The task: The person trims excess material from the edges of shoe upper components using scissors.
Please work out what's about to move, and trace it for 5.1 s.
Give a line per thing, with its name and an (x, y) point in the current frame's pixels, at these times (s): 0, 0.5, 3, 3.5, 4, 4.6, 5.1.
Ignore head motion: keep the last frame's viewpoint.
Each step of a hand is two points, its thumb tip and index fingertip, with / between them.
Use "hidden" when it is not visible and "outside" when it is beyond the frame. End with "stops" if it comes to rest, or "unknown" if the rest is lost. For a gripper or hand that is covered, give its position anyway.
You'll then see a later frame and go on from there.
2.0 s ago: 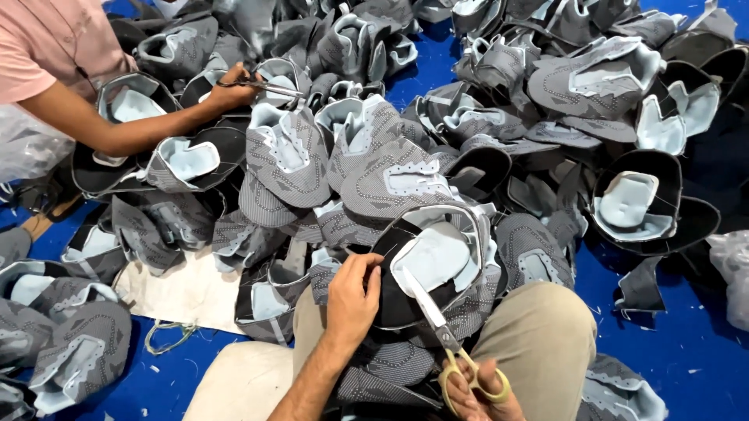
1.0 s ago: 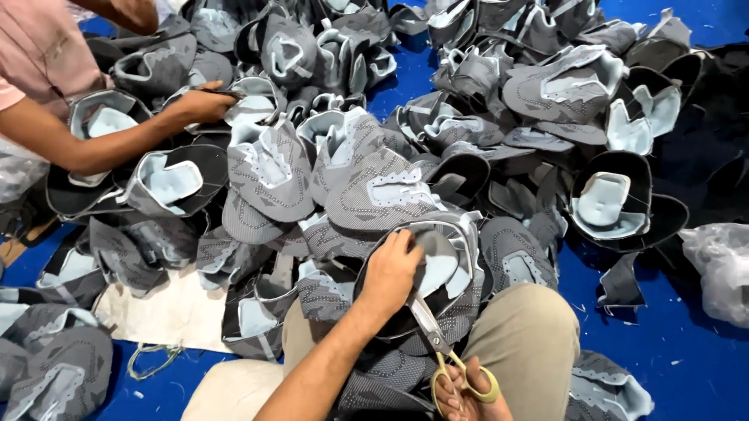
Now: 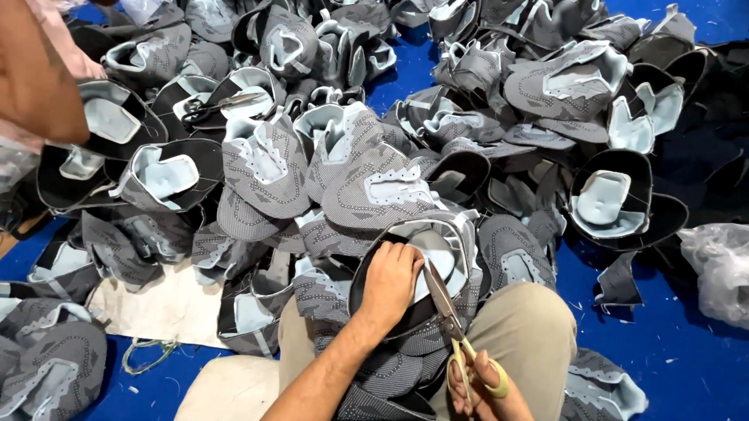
yellow-handled scissors: (453, 329) (450, 319) (439, 346) (429, 345) (427, 340) (424, 330) (434, 331)
gray knit shoe upper with pale blue tongue: (417, 277) (416, 274) (400, 288) (415, 280) (412, 285) (408, 281) (404, 283)
left hand: (422, 262)/(415, 259) (421, 260)/(413, 259) (344, 279)/(338, 274) (362, 278)/(359, 274) (385, 256)/(388, 240) (379, 258)/(362, 229) (352, 249)/(349, 248)
right hand: (485, 354)/(460, 378) (479, 348)/(452, 367) (475, 376)/(446, 397) (459, 372)/(441, 393) (450, 364)/(436, 389) (449, 354)/(434, 377) (465, 353)/(444, 381)

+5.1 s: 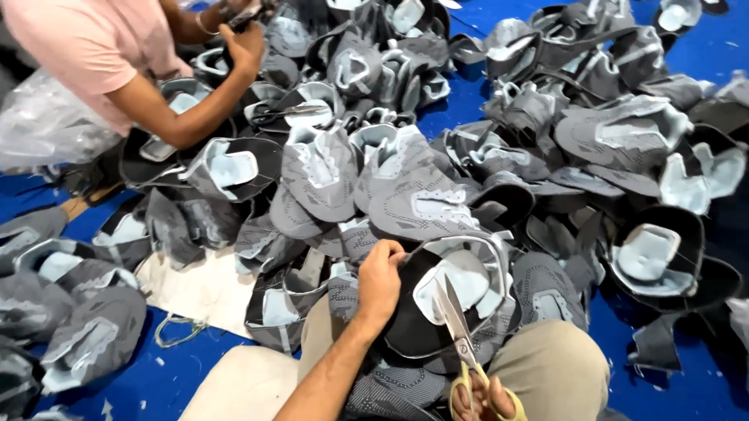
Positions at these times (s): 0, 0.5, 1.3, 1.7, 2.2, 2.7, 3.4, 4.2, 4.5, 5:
yellow-handled scissors: (465, 351) (450, 311) (496, 365) (479, 386) (477, 395) (458, 371) (468, 379) (451, 394) (452, 404) (471, 388)
left hand: (402, 254)/(399, 253) (400, 254)/(398, 255) (395, 313)/(409, 303) (404, 320)/(417, 296) (431, 305)/(426, 300) (410, 297)/(410, 295) (407, 317)/(408, 310) (381, 298)/(384, 287) (416, 311)/(414, 302) (422, 316)/(416, 309)
right hand: (494, 379)/(467, 403) (481, 340)/(456, 362) (514, 410)/(484, 419) outside outside (502, 399)/outside (513, 398)/outside outside outside (517, 415)/outside

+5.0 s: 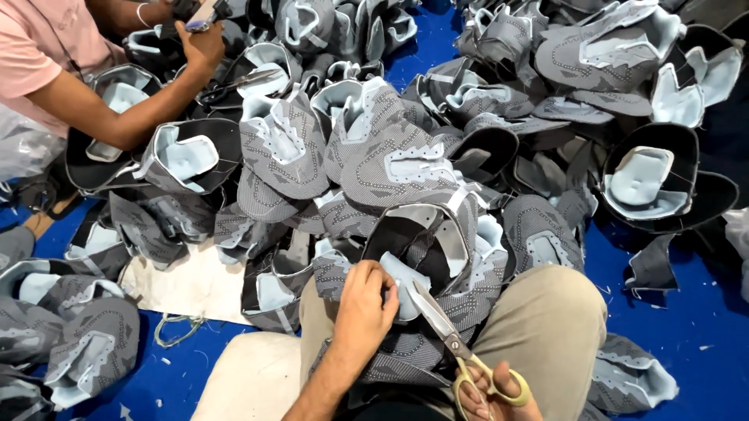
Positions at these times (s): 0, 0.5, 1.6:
yellow-handled scissors: (456, 346) (442, 336) (449, 342)
left hand: (394, 289)/(386, 282) (387, 289)/(378, 283) (377, 286)/(370, 280)
right hand: (503, 365)/(474, 396) (488, 348)/(465, 380) (493, 370)/(472, 395)

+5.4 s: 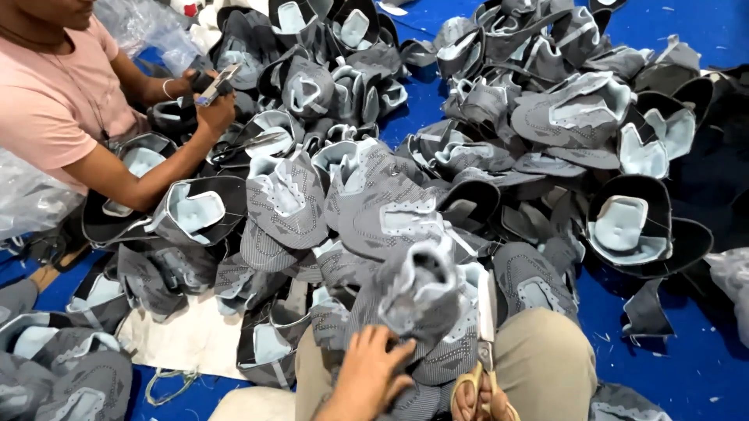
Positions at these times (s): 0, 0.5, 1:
gray knit shoe upper with pale blue tongue: (407, 302) (412, 309) (366, 296)
left hand: (400, 375)/(410, 343) (386, 315)/(361, 288) (361, 337)/(360, 310)

